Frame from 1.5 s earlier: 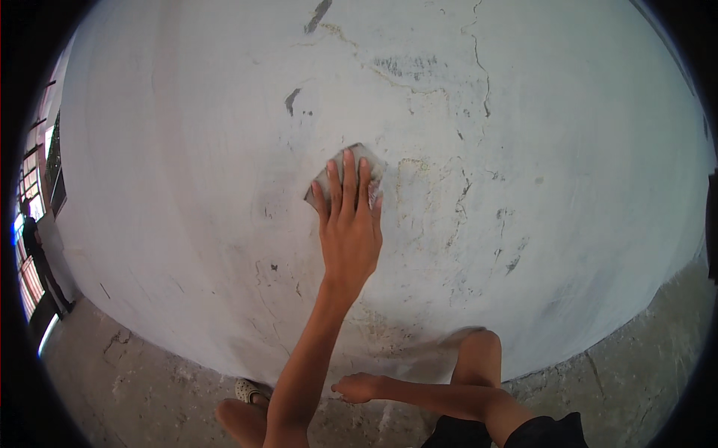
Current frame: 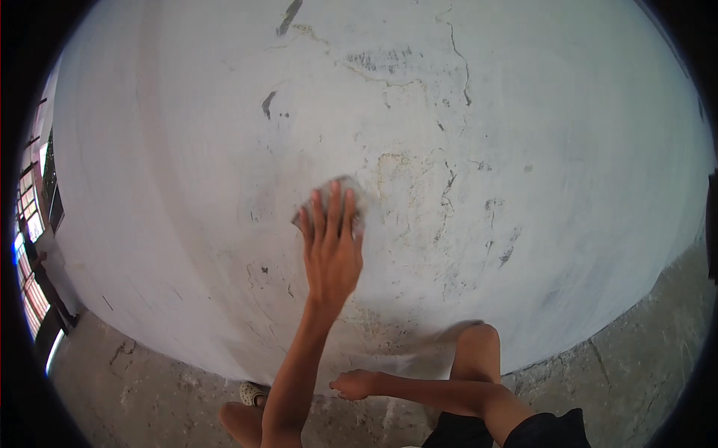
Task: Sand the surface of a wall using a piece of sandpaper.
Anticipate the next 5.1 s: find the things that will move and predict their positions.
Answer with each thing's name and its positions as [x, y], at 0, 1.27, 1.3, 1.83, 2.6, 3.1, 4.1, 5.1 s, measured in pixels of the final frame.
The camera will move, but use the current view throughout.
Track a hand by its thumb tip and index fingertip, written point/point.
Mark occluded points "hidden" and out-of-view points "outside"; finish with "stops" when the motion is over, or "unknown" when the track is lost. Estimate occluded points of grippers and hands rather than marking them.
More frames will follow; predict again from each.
gray folded sandpaper: [331, 207] [349, 281] [347, 283] [367, 141] [358, 136] [372, 86] [371, 100] [316, 121]
left hand: [355, 228]/[350, 189] [338, 269]/[345, 265] [333, 270]/[340, 266] [266, 291]/[260, 281] [260, 284]/[234, 256] [266, 285]/[238, 257] [263, 287]/[241, 259] unknown
right hand: [341, 397]/[338, 390] [368, 265]/[340, 261] [359, 268]/[338, 264] [364, 169]/[340, 127] [353, 176]/[329, 136] [349, 132]/[338, 86] [342, 141]/[340, 92] [304, 163]/[288, 120]

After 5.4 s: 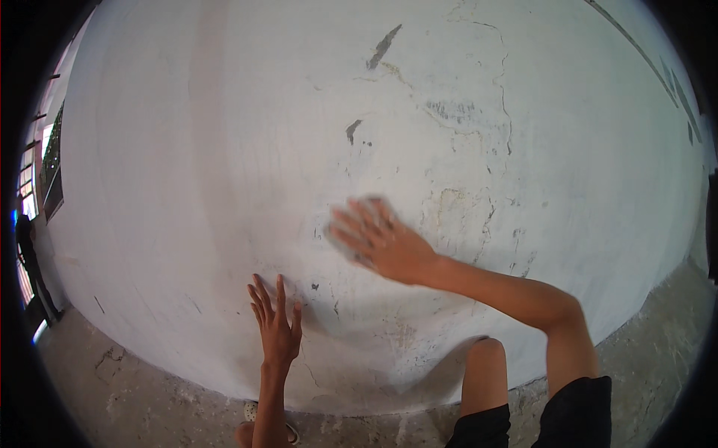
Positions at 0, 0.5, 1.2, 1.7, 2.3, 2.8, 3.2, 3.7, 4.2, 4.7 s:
gray folded sandpaper: [361, 228] [391, 190] [404, 193] [388, 203] [391, 151] [372, 197] [327, 144] [295, 160] [293, 163] [294, 246]
right hand: [353, 252]/[335, 216] [374, 208]/[379, 167] [392, 223]/[379, 185] [381, 233]/[361, 200] [384, 183]/[368, 149] [362, 223]/[345, 187] [317, 170]/[307, 130] [289, 186]/[270, 154] [289, 195]/[272, 162] [300, 260]/[272, 240]

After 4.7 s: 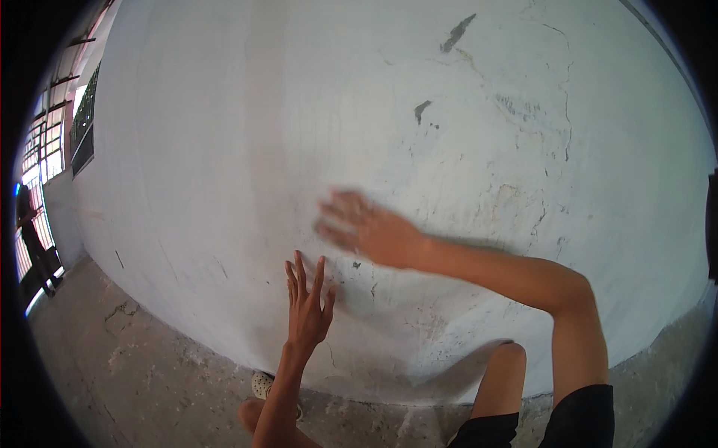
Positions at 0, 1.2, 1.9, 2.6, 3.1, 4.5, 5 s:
gray folded sandpaper: [346, 218] [366, 250] [470, 135] [463, 174] [440, 185] [475, 129] [486, 103]
right hand: [350, 234]/[324, 209] [369, 268]/[346, 241] [480, 166]/[458, 129] [455, 211]/[439, 176] [432, 205]/[423, 169] [449, 163]/[449, 119] [458, 133]/[465, 89]

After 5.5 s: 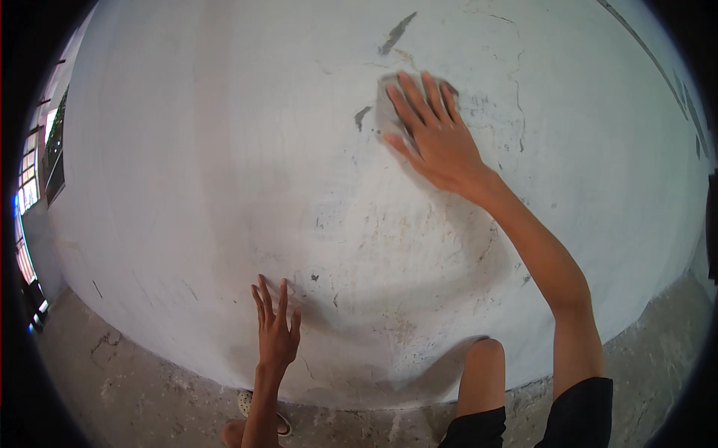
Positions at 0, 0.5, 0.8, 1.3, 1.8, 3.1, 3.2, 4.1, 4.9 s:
gray folded sandpaper: [416, 104] [403, 112] [406, 126] [406, 104] [412, 104] [401, 158] [403, 166] [405, 105] [366, 265]
right hand: [389, 144]/[393, 94] [378, 150]/[383, 97] [378, 161]/[392, 109] [368, 145]/[394, 89] [378, 146]/[395, 92] [370, 188]/[384, 136] [376, 197]/[386, 144] [366, 143]/[389, 90] [352, 298]/[340, 261]

